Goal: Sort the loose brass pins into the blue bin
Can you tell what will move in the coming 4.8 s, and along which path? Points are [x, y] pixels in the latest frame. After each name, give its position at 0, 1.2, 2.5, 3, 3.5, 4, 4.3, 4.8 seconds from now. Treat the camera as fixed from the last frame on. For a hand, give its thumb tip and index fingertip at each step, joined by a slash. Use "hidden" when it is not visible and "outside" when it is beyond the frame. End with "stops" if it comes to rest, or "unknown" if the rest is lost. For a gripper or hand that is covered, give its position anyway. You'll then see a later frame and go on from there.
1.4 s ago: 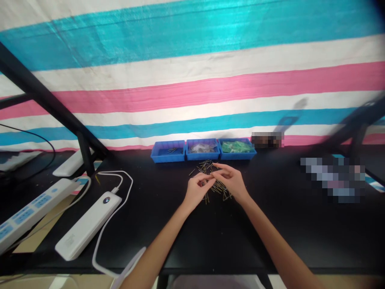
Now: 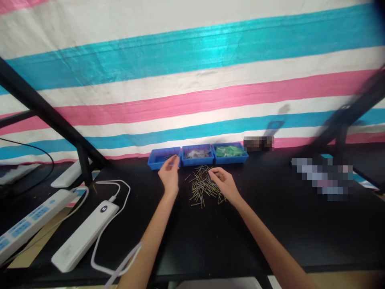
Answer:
pile of loose brass pins: [203, 185] [201, 177] [203, 187] [203, 187] [203, 187] [203, 187] [203, 187] [209, 186]
small bunch of brass pins: hidden hidden [199, 184] [198, 183] [202, 180] [171, 157] hidden hidden
left hand: [178, 159]/[175, 155] [194, 178]/[196, 180] [201, 183]/[200, 182] [199, 181]/[199, 180] [203, 185]/[203, 183] [176, 159]/[169, 152] [201, 183]/[200, 177] [207, 194]/[209, 186]
right hand: [210, 174]/[209, 173] [199, 195]/[198, 196] [198, 190]/[198, 192] [199, 188]/[197, 188] [204, 180]/[203, 180] [207, 180]/[204, 172] [212, 178]/[211, 173] [223, 180]/[233, 179]

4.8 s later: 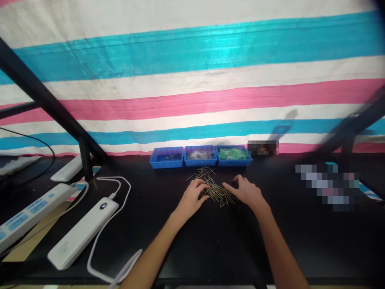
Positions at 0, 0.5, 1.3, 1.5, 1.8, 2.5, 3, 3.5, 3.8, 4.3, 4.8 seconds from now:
pile of loose brass pins: [213, 189] [212, 185] [211, 185] [210, 186] [210, 186] [210, 186] [210, 186] [210, 186] [210, 186] [206, 183] [207, 182]
small bunch of brass pins: hidden hidden hidden hidden [207, 181] [203, 185] [206, 180] [184, 161] hidden hidden hidden
left hand: [209, 197]/[211, 188] [210, 195]/[214, 190] [205, 187]/[208, 183] [205, 187]/[207, 183] [209, 188]/[208, 183] [204, 183]/[204, 184] [206, 185]/[207, 185] [185, 163]/[183, 160] [178, 154]/[164, 143] [198, 185]/[197, 175] [206, 190]/[205, 177]
right hand: [226, 183]/[235, 182] [213, 189]/[214, 184] [212, 185]/[212, 182] [210, 189]/[209, 187] [210, 182]/[208, 180] [203, 191]/[201, 193] [209, 181]/[206, 178] [217, 173]/[213, 170] [217, 174]/[213, 172] [207, 193]/[210, 174] [211, 183]/[209, 181]

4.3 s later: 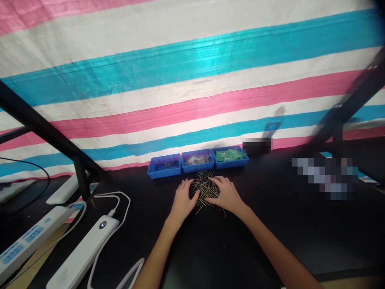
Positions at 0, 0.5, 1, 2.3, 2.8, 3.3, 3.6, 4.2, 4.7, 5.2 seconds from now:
small bunch of brass pins: hidden hidden hidden [201, 184] [202, 185] [173, 163] hidden hidden hidden hidden
left hand: [198, 191]/[196, 180] [206, 195]/[204, 182] [201, 191]/[201, 183] [201, 188]/[201, 185] [200, 187]/[200, 186] [173, 166]/[170, 162] [174, 166]/[169, 158] [201, 192]/[197, 204] [210, 199]/[209, 204] [214, 209]/[214, 209]
right hand: [208, 198]/[209, 178] [210, 188]/[209, 186] [212, 189]/[213, 181] [206, 189]/[202, 186] [207, 187]/[205, 187] [210, 186]/[208, 185] [213, 187]/[212, 184] [222, 205]/[221, 191] [213, 199]/[209, 189] [212, 191]/[210, 186]

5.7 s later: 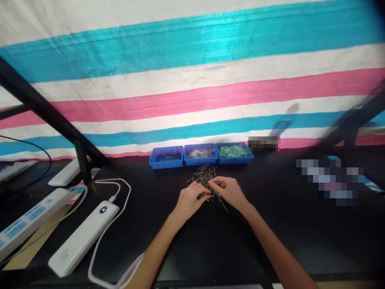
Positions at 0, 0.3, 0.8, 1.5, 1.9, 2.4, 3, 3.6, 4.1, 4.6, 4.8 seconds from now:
small bunch of brass pins: hidden [204, 185] [206, 181] [197, 176] [172, 156] hidden hidden hidden hidden hidden hidden
left hand: [210, 196]/[212, 195] [205, 186]/[204, 182] [204, 184]/[204, 182] [198, 179]/[196, 177] [173, 158]/[170, 155] [194, 172]/[194, 171] [206, 192]/[204, 189] [210, 210]/[206, 192] [207, 197]/[209, 192] [208, 192]/[209, 189] [207, 189]/[207, 186]

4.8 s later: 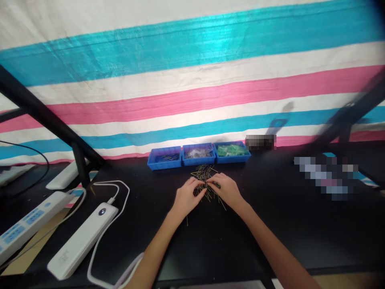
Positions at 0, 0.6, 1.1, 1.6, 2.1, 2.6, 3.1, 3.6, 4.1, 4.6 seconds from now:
small bunch of brass pins: hidden [204, 182] [201, 183] [201, 183] [201, 180] [179, 165] hidden hidden hidden hidden
left hand: [205, 188]/[206, 185] [205, 186]/[204, 185] [201, 182]/[202, 179] [202, 183]/[201, 183] [201, 182]/[200, 182] [180, 167]/[177, 163] [181, 164]/[175, 155] [182, 171]/[181, 166] [193, 177]/[193, 173] [204, 183]/[204, 181]
right hand: [209, 183]/[207, 184] [208, 182]/[204, 179] [201, 189]/[202, 184] [202, 188]/[202, 189] [205, 184]/[203, 185] [207, 182]/[204, 178] [196, 204]/[191, 194] [190, 215]/[188, 210] [202, 191]/[196, 192] [206, 181]/[204, 173]

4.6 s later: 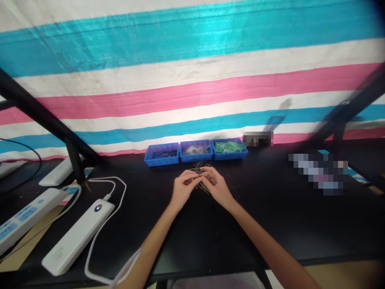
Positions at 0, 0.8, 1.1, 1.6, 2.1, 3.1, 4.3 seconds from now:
small bunch of brass pins: [201, 176] [199, 175] [202, 178] [170, 154] hidden hidden hidden
small bunch of brass pins: hidden hidden hidden hidden hidden [197, 183] [174, 156]
left hand: [201, 179]/[201, 177] [198, 176]/[198, 176] [204, 183]/[203, 182] [170, 154]/[168, 152] [193, 180]/[190, 179] [197, 183]/[195, 183] [175, 158]/[174, 155]
right hand: [203, 178]/[201, 170] [202, 178]/[200, 178] [204, 176]/[202, 176] [200, 184]/[197, 181] [196, 199]/[193, 186] [198, 185]/[198, 184] [204, 178]/[202, 178]

